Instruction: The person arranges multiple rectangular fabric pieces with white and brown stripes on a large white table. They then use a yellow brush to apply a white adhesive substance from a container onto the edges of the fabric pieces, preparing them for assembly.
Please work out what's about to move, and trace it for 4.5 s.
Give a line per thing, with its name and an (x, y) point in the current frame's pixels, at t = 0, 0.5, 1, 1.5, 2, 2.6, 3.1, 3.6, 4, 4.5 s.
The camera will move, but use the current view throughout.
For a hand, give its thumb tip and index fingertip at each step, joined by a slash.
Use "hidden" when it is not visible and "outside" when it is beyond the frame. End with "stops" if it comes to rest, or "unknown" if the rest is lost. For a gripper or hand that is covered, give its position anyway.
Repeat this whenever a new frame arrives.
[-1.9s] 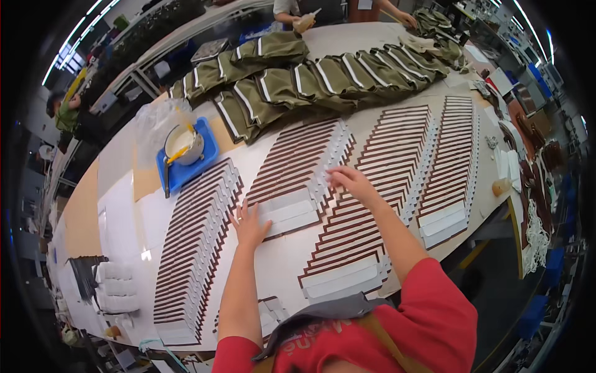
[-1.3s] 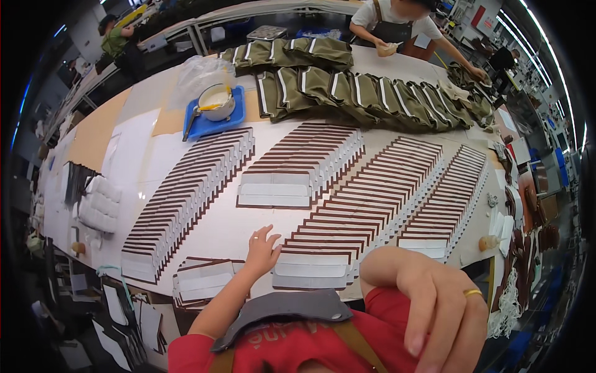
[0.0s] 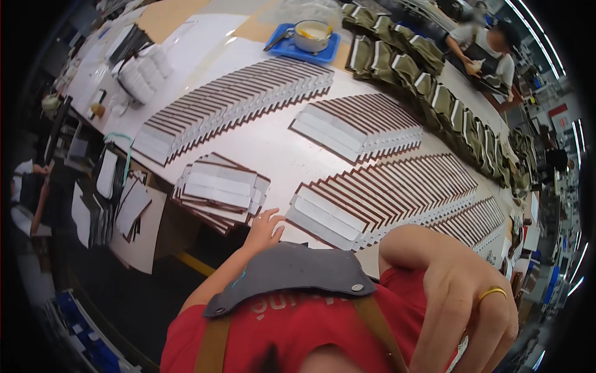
white fabric piece with brown edges: (219, 186) (219, 186) (215, 183) (239, 173) (265, 171) (253, 162) (260, 168) (251, 192) (234, 202) (313, 171)
pile of white and brown fabric pieces: (220, 193) (220, 193) (219, 199) (212, 201) (208, 192) stops
left hand: (281, 229)/(282, 218) (230, 205)/(224, 194) (196, 205)/(197, 206) (186, 206)/(186, 207) (237, 201)/(237, 189) (236, 197)/(236, 188) (242, 193)/(243, 183) (245, 190)/(253, 176) (251, 189)/(257, 173) (269, 168)/(271, 164)
right hand: outside (271, 165)/(266, 166) (247, 187)/(256, 182) (288, 171)/(286, 173) (301, 177)/(309, 174) (299, 168)/(297, 166) (291, 174)/(295, 169) (287, 210)/(274, 209) (287, 234)/(274, 229) (335, 174)/(332, 162)

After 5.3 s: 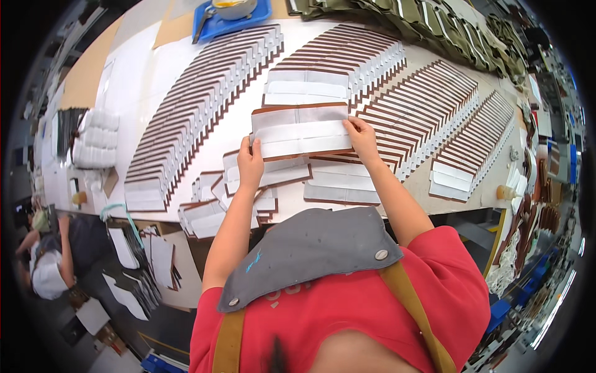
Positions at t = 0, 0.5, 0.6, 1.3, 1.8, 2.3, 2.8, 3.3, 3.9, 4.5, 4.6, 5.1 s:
white fabric piece with brown edges: (302, 131) (303, 96) (303, 96) (303, 94) (302, 91) (302, 91) (302, 91) hidden hidden hidden hidden hidden
white fabric piece with brown edges: (270, 170) (270, 170) (270, 170) (270, 170) (266, 168) (268, 167) (274, 125) (295, 104) (294, 102) (294, 102) (294, 102) hidden
white fabric piece with brown edges: hidden hidden hidden hidden (257, 171) (257, 171) (257, 171) (257, 171) (257, 171) (244, 171) (243, 162) (287, 100)
left hand: (257, 139)/(258, 138) (262, 98)/(257, 99) (263, 100)/(256, 101) (262, 99)/(255, 99) (230, 169)/(218, 161) (230, 183)/(220, 178) (225, 134)/(226, 132) (253, 101)/(250, 103) (238, 123)/(229, 117) (226, 200)/(214, 193) (223, 188)/(213, 180) (250, 107)/(243, 97)
right hand: (345, 121)/(343, 121) (340, 94)/(342, 97) (340, 95)/(343, 97) (337, 93)/(344, 96) (327, 120)/(330, 123) (304, 155)/(306, 146) (319, 117)/(318, 117) (336, 104)/(340, 105) (338, 100)/(339, 103) (280, 149)/(281, 146) (288, 144)/(288, 142) (332, 110)/(334, 107)

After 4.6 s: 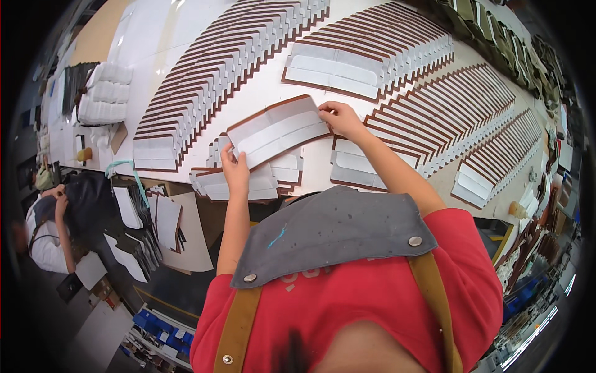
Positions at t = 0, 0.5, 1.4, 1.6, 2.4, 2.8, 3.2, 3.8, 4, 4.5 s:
white fabric piece with brown edges: (278, 131) (335, 70) (333, 72) (331, 73) (321, 83) stops
small bunch of brown-backed fabric pieces: hidden hidden hidden hidden (265, 183) (265, 183) (263, 180) (258, 189) (298, 197) (261, 264)
left hand: (243, 152)/(232, 142) (283, 69)/(277, 57) (283, 72)/(274, 57) (279, 78)/(270, 64) (292, 243)/(288, 240) (295, 232)/(293, 230) (275, 193)/(278, 191) (273, 197)/(275, 196) (296, 221)/(299, 220) (221, 261)/(240, 244)
right hand: (321, 114)/(320, 112) (372, 87)/(373, 84) (381, 82)/(383, 80) (373, 89)/(368, 85) (288, 201)/(280, 208) (300, 215)/(298, 219) (279, 179)/(278, 172) (264, 191)/(266, 186) (304, 197)/(305, 193) (264, 253)/(252, 257)

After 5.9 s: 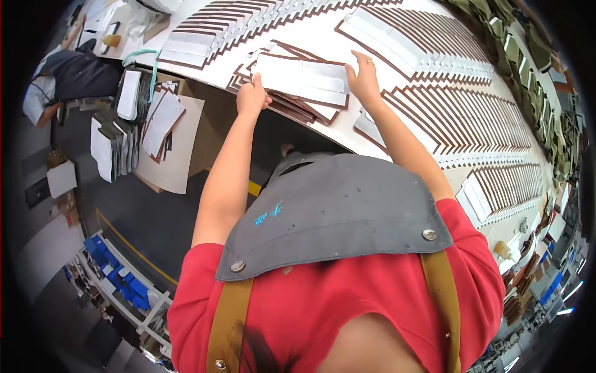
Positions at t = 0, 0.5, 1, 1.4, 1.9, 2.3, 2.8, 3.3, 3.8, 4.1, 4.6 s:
white fabric piece with brown edges: (303, 80) (303, 75) (303, 76) (304, 78) (304, 79) (303, 77) (301, 80) (299, 79) (329, 51) (318, 86) (333, 72)
white fabric piece with brown edges: hidden hidden hidden hidden hidden hidden hidden hidden (301, 91) (306, 91) (311, 76)
left hand: (258, 74)/(265, 95) (285, 83)/(288, 89) (289, 86)/(292, 91) (291, 90)/(296, 95) (285, 89)/(286, 93) (283, 90)/(283, 93) (285, 94)/(284, 97) (293, 99)/(288, 99) (296, 109)/(299, 120) (259, 104)/(257, 99) (261, 109)/(261, 102)
right hand: (348, 63)/(352, 55) (301, 98)/(303, 94) (299, 102)/(301, 99) (294, 98)/(296, 94) (351, 140)/(353, 138) (328, 124)/(332, 119) (342, 109)/(351, 106) (345, 75)/(347, 73) (378, 39)/(380, 42) (351, 100)/(362, 102) (372, 76)/(377, 71)

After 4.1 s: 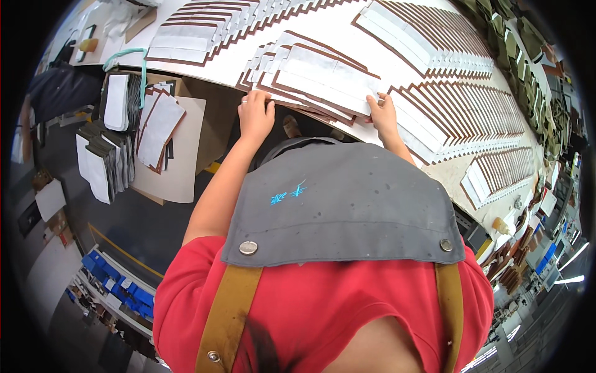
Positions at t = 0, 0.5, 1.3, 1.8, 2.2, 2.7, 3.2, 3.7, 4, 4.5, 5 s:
white fabric piece with brown edges: (331, 81) (348, 68) (333, 78) (330, 78) (328, 77) (329, 76) (327, 78) (375, 39) (381, 40) (381, 42) (384, 38)
white fabric piece with brown edges: (321, 89) (331, 75) (337, 57) (333, 57) (331, 56) (331, 56) (330, 58) (382, 25) (386, 28) (387, 29) hidden
left hand: (271, 103)/(268, 98) (273, 109)/(272, 102) (290, 68)/(289, 67) (282, 74)/(271, 70) (278, 76)/(269, 77) (278, 75)/(267, 75) (280, 79)/(269, 74) (328, 24)/(323, 20) (339, 21)/(330, 15) (338, 24)/(329, 16) (261, 58)/(254, 50)
right hand: (367, 96)/(375, 97) (390, 75)/(392, 68) (378, 88)/(376, 90) (369, 83)/(372, 88) (367, 84)/(373, 90) (368, 84)/(381, 75) (365, 85)/(373, 79) (413, 61)/(412, 64) (417, 62)/(418, 66) (416, 62)/(419, 68) (385, 74)/(381, 78)

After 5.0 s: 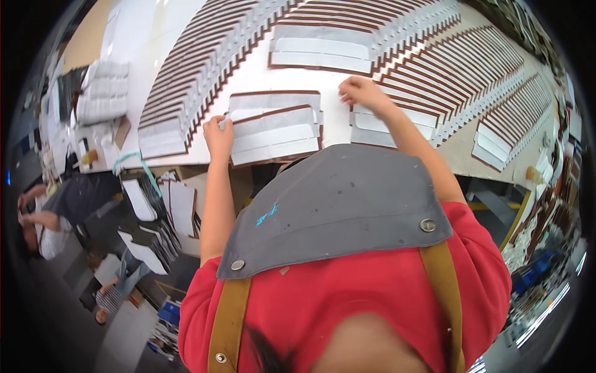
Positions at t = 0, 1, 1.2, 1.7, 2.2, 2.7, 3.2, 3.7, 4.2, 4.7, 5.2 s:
white fabric piece with brown edges: (274, 135) (276, 134) (282, 136) (315, 59) (316, 57) (317, 56) stops
white fabric piece with brown edges: (275, 104) (275, 104) (275, 104) (275, 104) (275, 104) (275, 104) (275, 104) (271, 117) (285, 119) (295, 103) (270, 112)
left hand: (229, 122)/(221, 117) (241, 149)/(231, 146) (246, 148)/(241, 145) (262, 60)/(260, 60) (269, 58)/(263, 64) (269, 56)/(261, 58) (223, 132)/(211, 129) (239, 150)/(239, 150) (221, 160)/(212, 161) (241, 145)/(222, 139) (243, 142)/(244, 138)
right hand: (340, 86)/(341, 90) (313, 125)/(321, 114) (314, 125)/(320, 122) (363, 56)/(365, 60) (360, 52)/(368, 56) (358, 49)/(367, 55) (339, 86)/(340, 87) (319, 115)/(331, 104) (333, 106)/(340, 102) (344, 101)/(342, 98) (321, 111)/(317, 107)

